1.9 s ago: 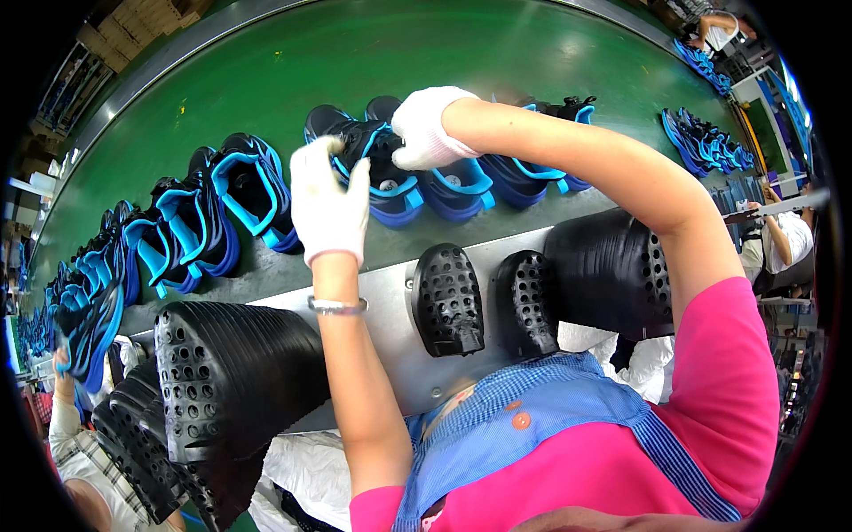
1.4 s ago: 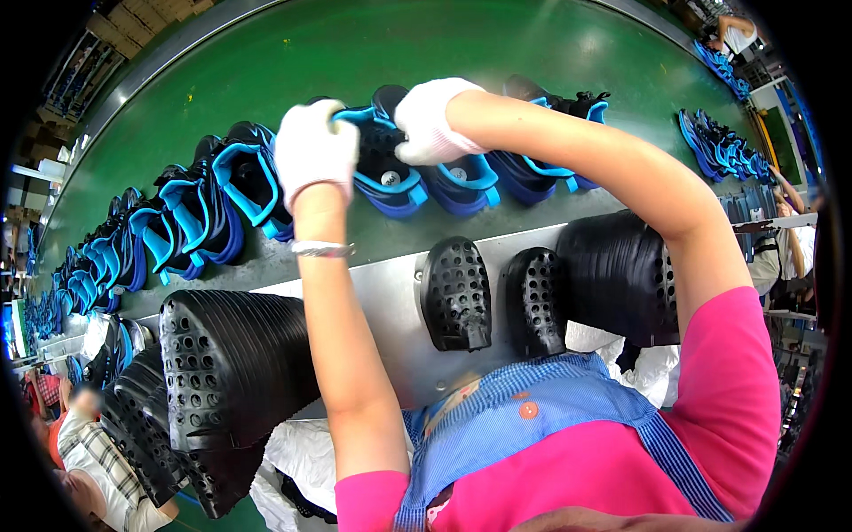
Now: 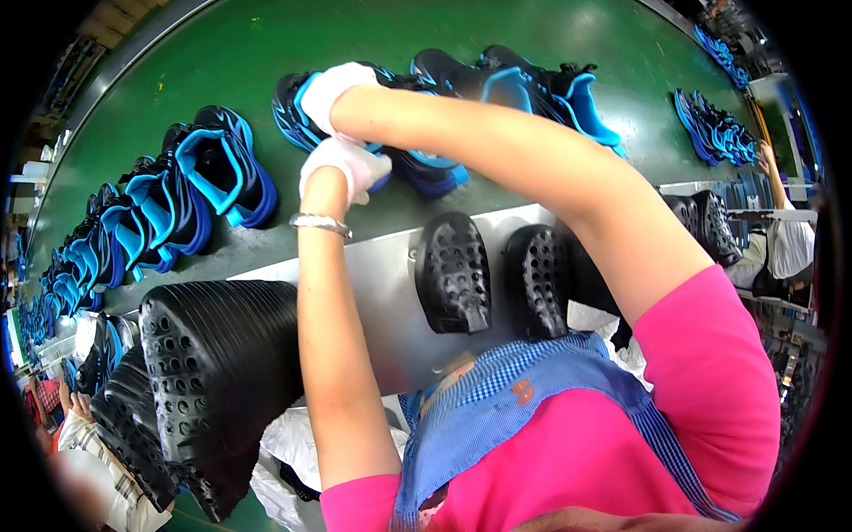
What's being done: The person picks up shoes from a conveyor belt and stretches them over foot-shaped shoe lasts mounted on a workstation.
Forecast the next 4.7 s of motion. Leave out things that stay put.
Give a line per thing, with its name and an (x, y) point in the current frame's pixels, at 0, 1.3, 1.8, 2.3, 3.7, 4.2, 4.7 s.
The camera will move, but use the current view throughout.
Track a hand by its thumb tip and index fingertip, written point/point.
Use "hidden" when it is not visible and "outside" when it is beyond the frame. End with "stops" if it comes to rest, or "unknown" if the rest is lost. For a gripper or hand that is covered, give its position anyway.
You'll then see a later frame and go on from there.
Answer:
black and blue sneaker: (317, 122) (301, 153) stops
black and blue sneaker: (415, 157) (415, 157) (415, 157) (406, 134) (377, 108) (374, 132) (362, 134)
black perforated shoe insert: hidden (570, 319) (462, 224) (476, 145) hidden hidden hidden
black perforated shoe insert: (453, 271) (453, 271) (453, 271) (453, 271) (453, 271) (484, 235) (481, 236)
left hand: (380, 161)/(361, 169) (527, 277)/(515, 236) (452, 229)/(468, 195) (396, 108)/(368, 71) (454, 160)/(425, 149) (436, 190)/(400, 152) (477, 225)/(448, 194)
right hand: (330, 119)/(328, 110) (596, 369)/(604, 334) (535, 260)/(540, 208) (513, 146)/(538, 137) (391, 125)/(397, 119) (538, 317)/(530, 273) (546, 311)/(535, 270)

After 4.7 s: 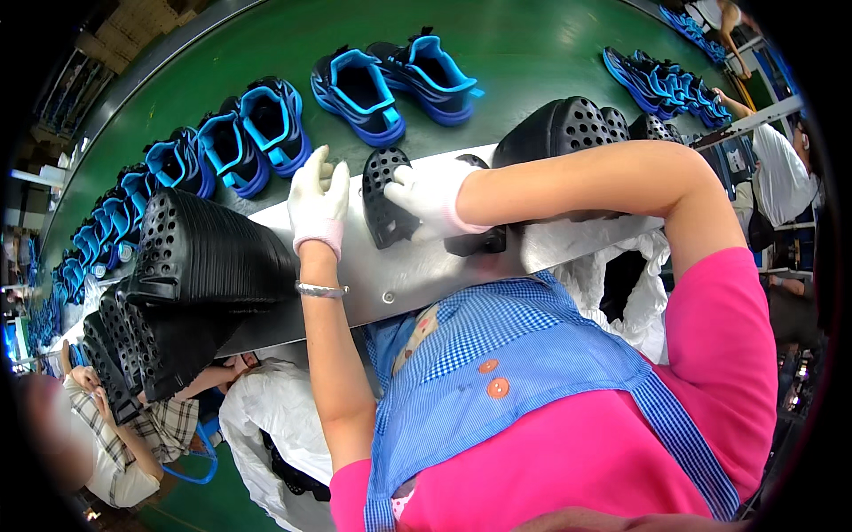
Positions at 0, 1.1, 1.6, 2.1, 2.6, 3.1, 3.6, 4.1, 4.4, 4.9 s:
black and blue sneaker: (357, 96) (357, 96) (343, 89) (326, 101) (336, 103) (330, 99) (318, 97) stops
black perforated shoe insert: (389, 193) (353, 122) (362, 83) hidden hidden hidden hidden hidden hidden hidden
black perforated shoe insert: (472, 215) (472, 215) (472, 215) (472, 215) (472, 215) (472, 215) (495, 196) (485, 192) (479, 180) (384, 112)
left hand: (342, 166)/(324, 150) (317, 86)/(331, 83) (379, 121)/(372, 112) (383, 136)/(371, 131) (379, 143)/(369, 141) (371, 130)/(350, 129) (354, 128)/(338, 107) (396, 135)/(385, 119) (403, 130)/(392, 117) (398, 105)/(430, 93)
right hand: (421, 233)/(404, 198) (385, 139)/(409, 117) (391, 81)/(415, 70) (334, 116)/(332, 111) (328, 126)/(324, 116) (345, 115)/(340, 109) (525, 199)/(531, 182) (504, 222)/(504, 214) (511, 241)/(506, 211) (470, 146)/(469, 121)

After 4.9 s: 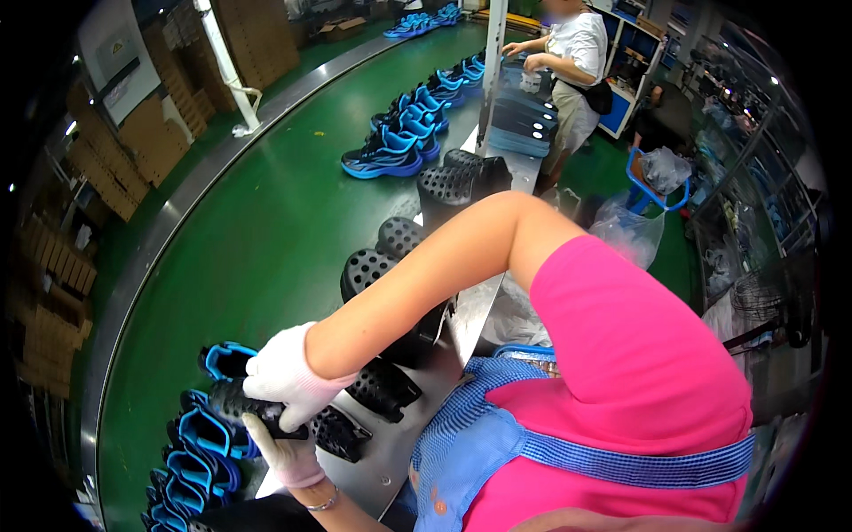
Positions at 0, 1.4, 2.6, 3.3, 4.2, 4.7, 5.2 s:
black and blue sneaker: (232, 360) (229, 370) (237, 374) (235, 392) (234, 407) stops
black and blue sneaker: hidden hidden (360, 189) (382, 165) (282, 280) (265, 295) (265, 295)
black and blue sneaker: hidden hidden (372, 168) (409, 144) (312, 256) (299, 279) (299, 279)
black perforated shoe insert: (250, 406) (247, 353) hidden hidden hidden hidden hidden
left hand: (241, 421)/(252, 386) (274, 379)/(256, 371) (283, 369)/(278, 377) (269, 391)/(258, 403) (272, 409)/(261, 416) (266, 401)/(241, 385) (305, 389)/(287, 375)
right hand: (295, 419)/(284, 391) (236, 350)/(253, 325) (243, 381)/(245, 371) (402, 136)/(409, 129) (296, 270)/(306, 264) (431, 248)/(426, 237) (499, 175)/(486, 154)

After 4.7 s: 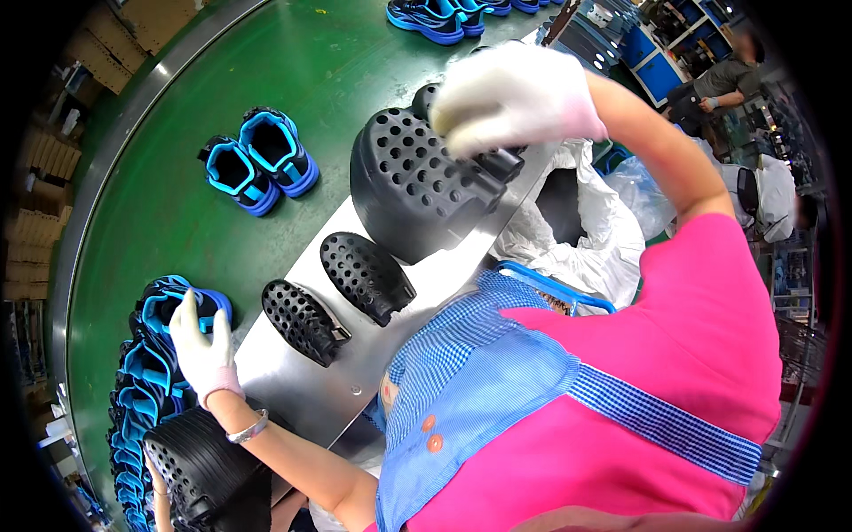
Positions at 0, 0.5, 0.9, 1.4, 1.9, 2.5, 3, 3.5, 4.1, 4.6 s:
black and blue sneaker: (240, 176) (240, 176) (240, 176) (240, 176) (240, 176) (240, 176) (226, 180) (225, 191) (225, 197) (206, 244)
black perforated shoe insert: (515, 71) (515, 71) (511, 70) (532, 44) (261, 216) (214, 234) (236, 172) hidden hidden hidden
left hand: (216, 314)/(189, 293) (261, 301)/(243, 282) (273, 287)/(256, 266) (280, 280)/(261, 262) (191, 229)/(250, 180) (162, 236)/(187, 219) (254, 202)/(245, 192) (272, 192)/(263, 193) (277, 200)/(269, 202) (229, 256)/(211, 249)
right hand: (464, 149)/(458, 131) (559, 86)/(547, 58) (554, 83)/(539, 58) (586, 66)/(562, 40) (346, 203)/(302, 187) (224, 249)/(243, 219) (240, 164)/(264, 142) (235, 192)/(239, 181) (234, 203)/(233, 195) outside

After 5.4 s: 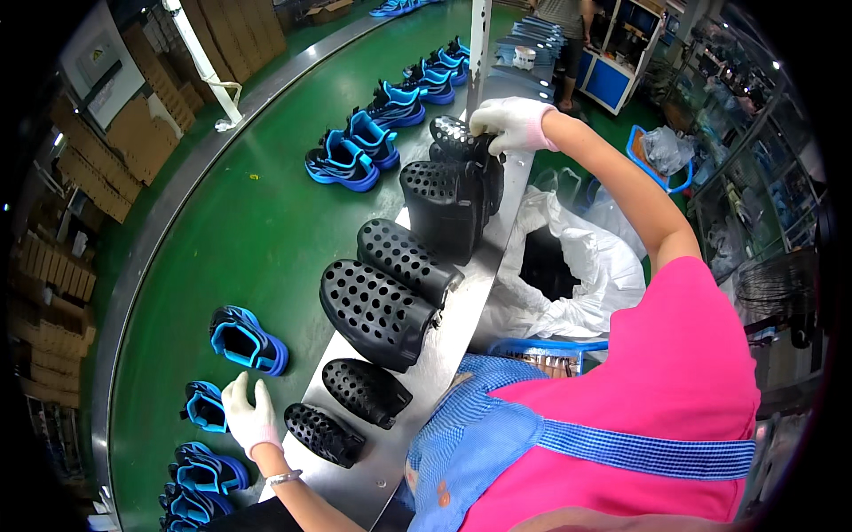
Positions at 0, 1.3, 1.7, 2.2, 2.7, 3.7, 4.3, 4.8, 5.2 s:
black and blue sneaker: (248, 340) (248, 340) (248, 340) (238, 340) (246, 344) (240, 384) (235, 381) (223, 391) (217, 398)
black and blue sneaker: (341, 164) (341, 164) (341, 164) (341, 164) (341, 164) (321, 203) (236, 342) stops
black and blue sneaker: (369, 140) (369, 140) (369, 140) (369, 140) (369, 140) (355, 185) (260, 314) stops
black perforated shoe insert: (457, 136) (220, 391) (230, 368) (233, 347) hidden hidden hidden hidden hidden
left hand: (257, 385)/(243, 377) (206, 404)/(212, 376) (261, 391)/(242, 385) (271, 352)/(264, 349) (284, 354)/(281, 365) (268, 388)/(255, 386) (265, 387)/(256, 386) (250, 393)/(223, 380) (266, 380)/(245, 366)
right hand: (496, 151)/(481, 134) (231, 404)/(237, 380) (232, 362)/(253, 337) (232, 343)/(249, 328) (244, 356)/(244, 346) (334, 195)/(345, 186) (249, 306)/(247, 296) (494, 178)/(472, 162) (495, 176)/(479, 165)

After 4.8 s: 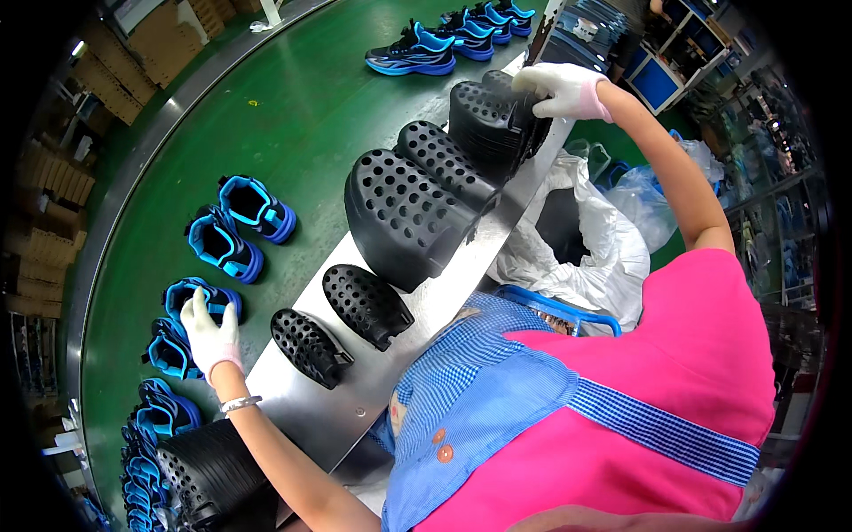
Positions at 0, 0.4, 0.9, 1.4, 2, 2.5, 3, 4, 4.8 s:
black and blue sneaker: (224, 245) (224, 245) (224, 245) (224, 245) (224, 245) (201, 256) (203, 265) (213, 280) (206, 264)
black perforated shoe insert: (485, 104) (489, 103) (489, 102) (509, 60) (251, 283) (224, 245) hidden hidden hidden
left hand: (226, 306)/(198, 289) (247, 290)/(225, 271) (267, 289)/(250, 272) (270, 267)/(254, 248) (186, 282)/(208, 266) (230, 278)/(211, 266) (255, 261)/(242, 260) (244, 282)/(237, 285) (262, 254)/(245, 234)
right hand: (541, 106)/(519, 87) (541, 106)/(526, 91) (541, 117)/(508, 92) (560, 81)/(529, 47) (266, 291)/(263, 252) (230, 249)/(246, 218) (222, 255)/(225, 241) (241, 212)/(247, 195) (558, 102)/(544, 86)

